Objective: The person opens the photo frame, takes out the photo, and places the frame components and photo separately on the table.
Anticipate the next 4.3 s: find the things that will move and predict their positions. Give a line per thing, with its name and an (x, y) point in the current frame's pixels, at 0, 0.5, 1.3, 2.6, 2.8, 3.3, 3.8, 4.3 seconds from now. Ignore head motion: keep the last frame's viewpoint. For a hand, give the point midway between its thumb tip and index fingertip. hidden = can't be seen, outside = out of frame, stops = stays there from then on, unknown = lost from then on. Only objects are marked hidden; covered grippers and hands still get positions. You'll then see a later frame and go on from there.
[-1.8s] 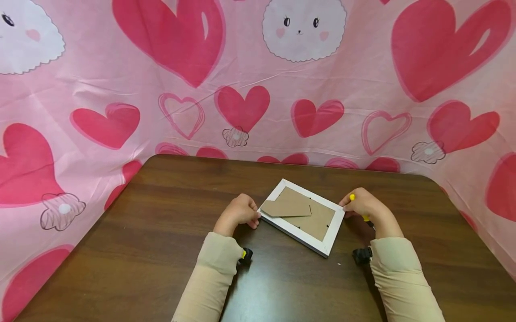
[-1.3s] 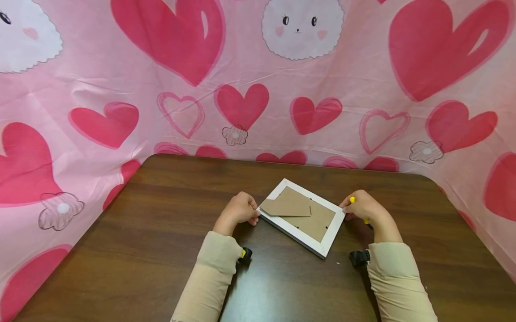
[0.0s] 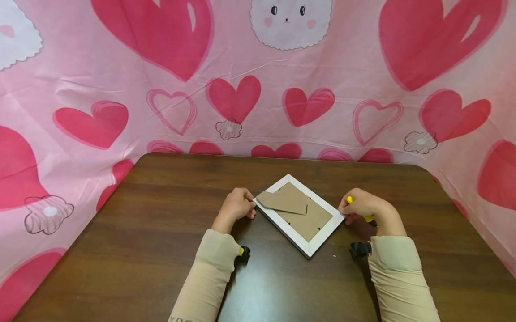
yellow and black screwdriver: (367, 217) (350, 192) (334, 196) (333, 200) stops
left hand: (255, 205) (254, 213) (267, 221) (267, 212) (268, 211) (266, 209) (267, 218) (270, 220)
right hand: (342, 216) (341, 203) (329, 207) (328, 215) (328, 218) (328, 215) (325, 209) (324, 214)

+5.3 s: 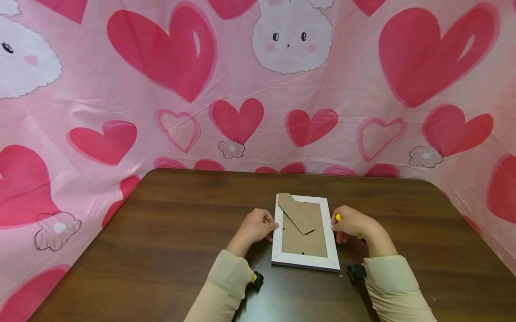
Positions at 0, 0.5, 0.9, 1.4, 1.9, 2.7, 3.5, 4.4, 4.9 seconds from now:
yellow and black screwdriver: (338, 217) (347, 202) (354, 191) (340, 207) (322, 208) (309, 214) (306, 216) (306, 219) (304, 220)
right hand: (334, 232) (337, 210) (335, 188) (360, 186) (346, 189) (330, 198) (325, 199) (326, 203) (325, 206)

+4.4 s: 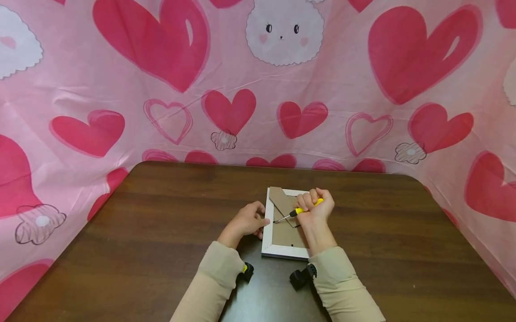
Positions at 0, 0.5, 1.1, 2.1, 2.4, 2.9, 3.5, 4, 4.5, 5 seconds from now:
white photo frame with cardboard back: (290, 224) (288, 225) (288, 226) (280, 228) (279, 229) (279, 231) (286, 226) (292, 224) stops
yellow and black screwdriver: (298, 211) (296, 212) (294, 210) (281, 204) (278, 203) (275, 201) (285, 200) (300, 188) (320, 174) (336, 189)
left hand: (267, 221) (268, 221) (268, 220) (267, 220) (267, 220) (268, 220) (267, 221) (265, 222) (263, 233) (267, 248)
right hand: (317, 196) (317, 198) (312, 194) (287, 186) (282, 184) (277, 184) (293, 179) (314, 165) (320, 152) (322, 173)

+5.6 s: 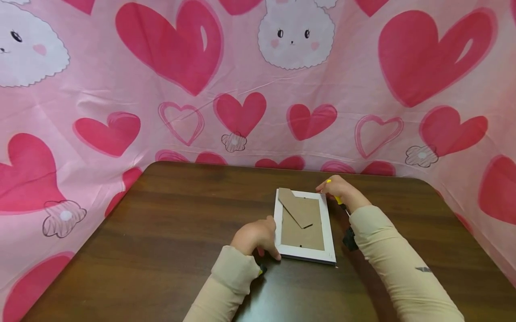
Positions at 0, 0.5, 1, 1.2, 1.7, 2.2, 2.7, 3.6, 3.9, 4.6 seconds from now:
yellow and black screwdriver: (339, 199) (343, 202) (350, 205) (354, 210) (353, 214) (356, 216) (358, 218) (364, 218) (361, 217) (356, 218)
left hand: (275, 241) (276, 245) (276, 241) (274, 240) (269, 239) (267, 236) (265, 230) (263, 212) stops
right hand: (321, 192) (325, 196) (331, 197) (333, 199) (336, 202) (340, 205) (340, 207) (346, 206) (342, 203) (338, 207)

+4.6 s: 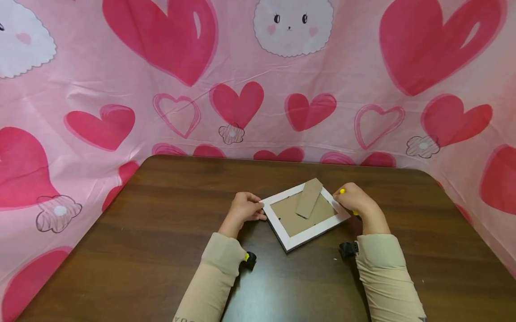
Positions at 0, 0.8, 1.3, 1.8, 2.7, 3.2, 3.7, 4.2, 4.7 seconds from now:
yellow and black screwdriver: (355, 211) (366, 217) (366, 218) (366, 218) (361, 216) (363, 217) (362, 179) (344, 186) (313, 183)
left hand: (264, 205) (267, 200) (268, 195) (269, 192) (270, 213) (269, 211) (269, 208) stops
right hand: (337, 200) (344, 209) (344, 211) (343, 212) (341, 205) (343, 208) (347, 180) (344, 158) (332, 160)

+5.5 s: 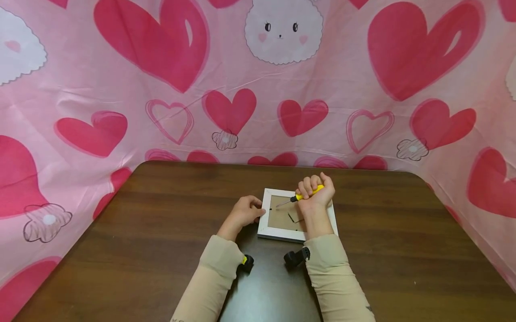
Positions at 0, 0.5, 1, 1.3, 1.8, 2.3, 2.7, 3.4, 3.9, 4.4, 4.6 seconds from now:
white photo frame with cardboard back: (293, 216) (290, 216) (287, 215) (286, 216) (285, 216) (283, 217) (280, 218) (280, 218) (277, 217) (305, 216) (302, 217)
yellow and black screwdriver: (299, 197) (296, 201) (294, 201) (293, 201) (291, 202) (290, 203) (288, 204) (287, 202) (284, 200) (275, 198) (281, 184)
right hand: (320, 181) (317, 187) (316, 191) (314, 193) (313, 192) (312, 196) (310, 194) (309, 192) (302, 187) (289, 181) (284, 179)

